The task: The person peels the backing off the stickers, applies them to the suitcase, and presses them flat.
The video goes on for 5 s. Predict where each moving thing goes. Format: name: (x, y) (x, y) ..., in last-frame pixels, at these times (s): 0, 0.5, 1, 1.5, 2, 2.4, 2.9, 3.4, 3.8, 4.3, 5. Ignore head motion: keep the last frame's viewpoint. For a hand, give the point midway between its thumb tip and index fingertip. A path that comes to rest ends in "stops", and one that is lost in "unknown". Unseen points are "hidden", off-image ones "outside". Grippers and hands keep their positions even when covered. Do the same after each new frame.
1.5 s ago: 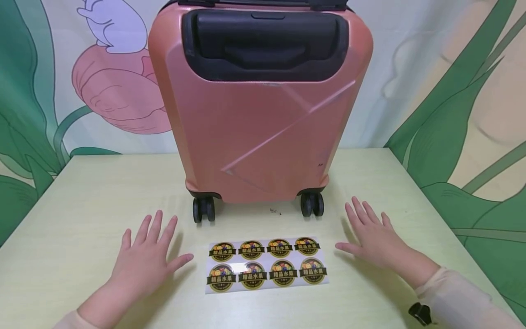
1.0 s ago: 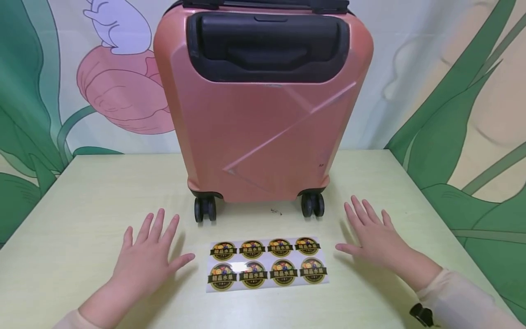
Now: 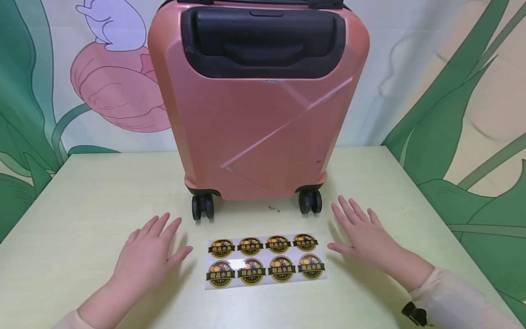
white sticker backing sheet: (265, 260) (265, 260) (265, 260) (265, 260) (269, 256) (269, 252) (271, 250) (273, 250) (276, 252) stops
round black and gold sticker: (221, 248) (221, 248) (221, 248) (221, 248) (226, 244) (226, 238) (229, 235) (231, 233) (234, 236) stops
round black and gold sticker: (220, 273) (220, 273) (220, 273) (220, 273) (226, 267) (225, 261) (228, 259) (230, 260) (235, 263) stops
left hand: (192, 228) (197, 229) (202, 235) (200, 231) (206, 230) (214, 231) (221, 232) (229, 237) (233, 240) stops
right hand: (325, 219) (315, 219) (298, 227) (276, 236) (262, 241) (253, 239) (248, 236) (240, 239) stops

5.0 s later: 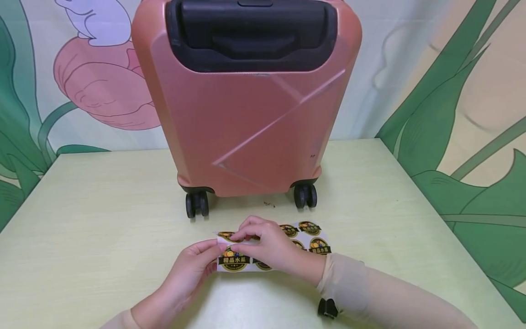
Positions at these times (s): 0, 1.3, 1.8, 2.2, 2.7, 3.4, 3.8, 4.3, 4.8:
white sticker backing sheet: (274, 246) (274, 246) (271, 247) (269, 247) (267, 254) (273, 259) stops
round black and gold sticker: (229, 236) (229, 232) (228, 229) (230, 226) (238, 220) stops
round black and gold sticker: (234, 259) (234, 259) (230, 262) (227, 262) (223, 265) (229, 272) stops
left hand: (232, 238) (228, 239) (222, 238) (220, 238) (217, 242) (222, 225) (229, 222) stops
right hand: (234, 239) (235, 234) (236, 229) (240, 222) (247, 214) (245, 219) (243, 223) (242, 228) (242, 227)

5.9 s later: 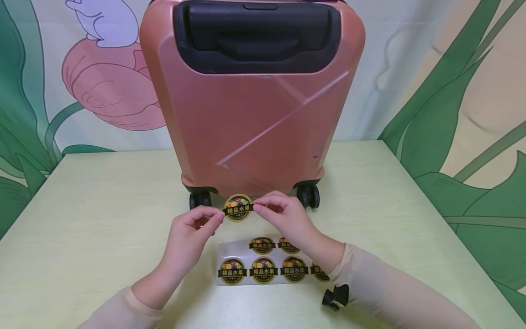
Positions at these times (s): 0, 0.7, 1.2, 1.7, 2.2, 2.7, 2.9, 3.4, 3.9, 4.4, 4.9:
round black and gold sticker: (238, 207) (236, 207) (237, 205) (241, 191) (236, 178) (229, 162) (225, 152) (213, 127) (204, 113) (195, 103) (192, 101)
left hand: (227, 213) (225, 210) (225, 209) (210, 195) (186, 165) (182, 136) (182, 127) (179, 115) (172, 101) (173, 94) (173, 96)
right hand: (254, 204) (253, 204) (253, 203) (257, 191) (254, 179) (248, 164) (245, 156) (237, 134) (229, 121) (220, 113) (216, 110)

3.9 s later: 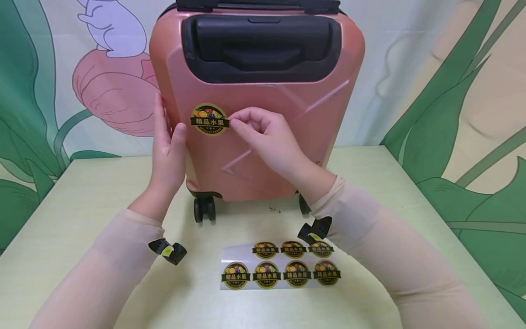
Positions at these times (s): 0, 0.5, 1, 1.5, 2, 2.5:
round black and gold sticker: (210, 120) (201, 110) (198, 108) (199, 104) stops
left hand: (179, 109) (180, 102) (179, 103) (180, 102) (180, 99) (179, 97)
right hand: (233, 128) (224, 120) (221, 117) stops

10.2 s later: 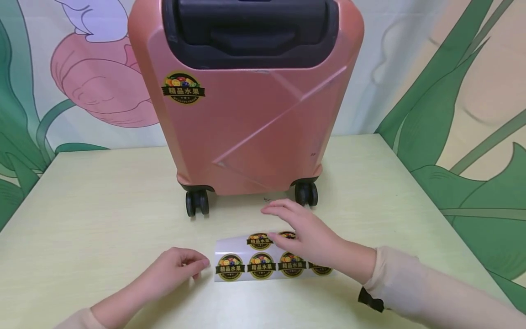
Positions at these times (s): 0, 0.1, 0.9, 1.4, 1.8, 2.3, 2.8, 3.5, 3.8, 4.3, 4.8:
white sticker backing sheet: (275, 254) (275, 254) (288, 248) (283, 230) (284, 228) (285, 228) (284, 228) (283, 230) (281, 231) stops
round black and gold sticker: (230, 267) (230, 267) (246, 257) (249, 237) (252, 235) (253, 232) (253, 233) (249, 231) (248, 228) (252, 225) (253, 225)
left hand: (215, 256) (218, 261) (237, 263) (243, 246) (246, 241) (250, 237) (249, 239) (244, 243) (240, 243) (237, 243) (233, 246)
right hand: (265, 219) (264, 227) (254, 251) (250, 245) (249, 240) (251, 237) (250, 239) (253, 233) (255, 227) (258, 222) (260, 221)

